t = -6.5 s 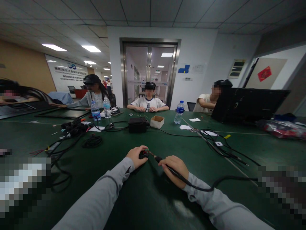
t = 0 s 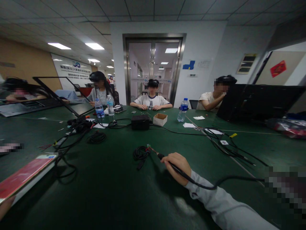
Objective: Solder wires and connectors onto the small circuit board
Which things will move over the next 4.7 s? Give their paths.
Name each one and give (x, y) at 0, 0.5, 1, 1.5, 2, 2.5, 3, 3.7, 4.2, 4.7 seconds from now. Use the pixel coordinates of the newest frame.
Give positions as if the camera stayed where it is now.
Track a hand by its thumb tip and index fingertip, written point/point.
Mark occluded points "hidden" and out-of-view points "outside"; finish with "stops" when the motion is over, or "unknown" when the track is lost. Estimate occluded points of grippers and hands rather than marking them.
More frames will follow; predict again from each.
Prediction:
small black cable bundle with red wires and circuit board: (142, 154) (142, 154) (142, 154) (146, 149) (148, 149) (148, 151) (148, 150) (120, 151) hidden hidden
coiled black cable with circuit board: (97, 138) (97, 138) (97, 138) (97, 138) (97, 138) (97, 138) (97, 138) (97, 138) (102, 137) (106, 137)

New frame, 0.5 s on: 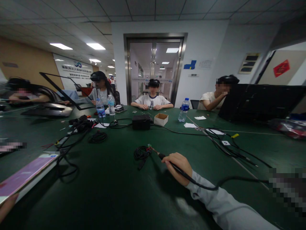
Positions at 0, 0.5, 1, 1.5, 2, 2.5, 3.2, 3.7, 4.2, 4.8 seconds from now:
black corded soldering iron: (167, 160) (167, 161) (168, 160) (168, 160) (167, 160) (168, 160) (170, 158) (170, 159) (169, 158) (174, 154)
small black cable bundle with red wires and circuit board: (142, 154) (142, 154) (146, 149) (149, 149) (149, 150) (149, 150) (121, 150) hidden hidden (94, 149)
coiled black cable with circuit board: (98, 137) (98, 137) (98, 137) (98, 137) (98, 137) (98, 137) (98, 137) (104, 137) (107, 136) (146, 148)
right hand: (167, 160)/(163, 163) (167, 160)/(163, 164) (168, 160)/(165, 163) (169, 160)/(165, 163) (167, 159)/(163, 163) (169, 159)/(165, 163) (171, 157)/(167, 161) (171, 158)/(167, 161) (171, 157)/(167, 160) (175, 154)/(170, 155)

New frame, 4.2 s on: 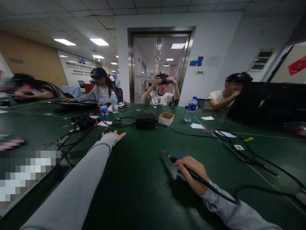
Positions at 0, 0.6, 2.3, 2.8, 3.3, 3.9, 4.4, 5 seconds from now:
black corded soldering iron: (178, 164) (183, 160) (184, 162) (184, 161) (183, 162) (182, 161) (180, 162) (181, 164)
coiled black cable with circuit board: (110, 135) (151, 150) (155, 164) (155, 164) (155, 164) (158, 164) (159, 163) (157, 162)
left hand: (126, 132)/(116, 132) (172, 166)/(160, 150) unknown
right hand: (180, 163)/(176, 166) (185, 159)/(179, 161) (184, 161)/(179, 162) (184, 161)/(179, 163) (185, 162)/(179, 163) (184, 161)/(179, 163) (181, 161)/(176, 164) (183, 164)/(178, 167)

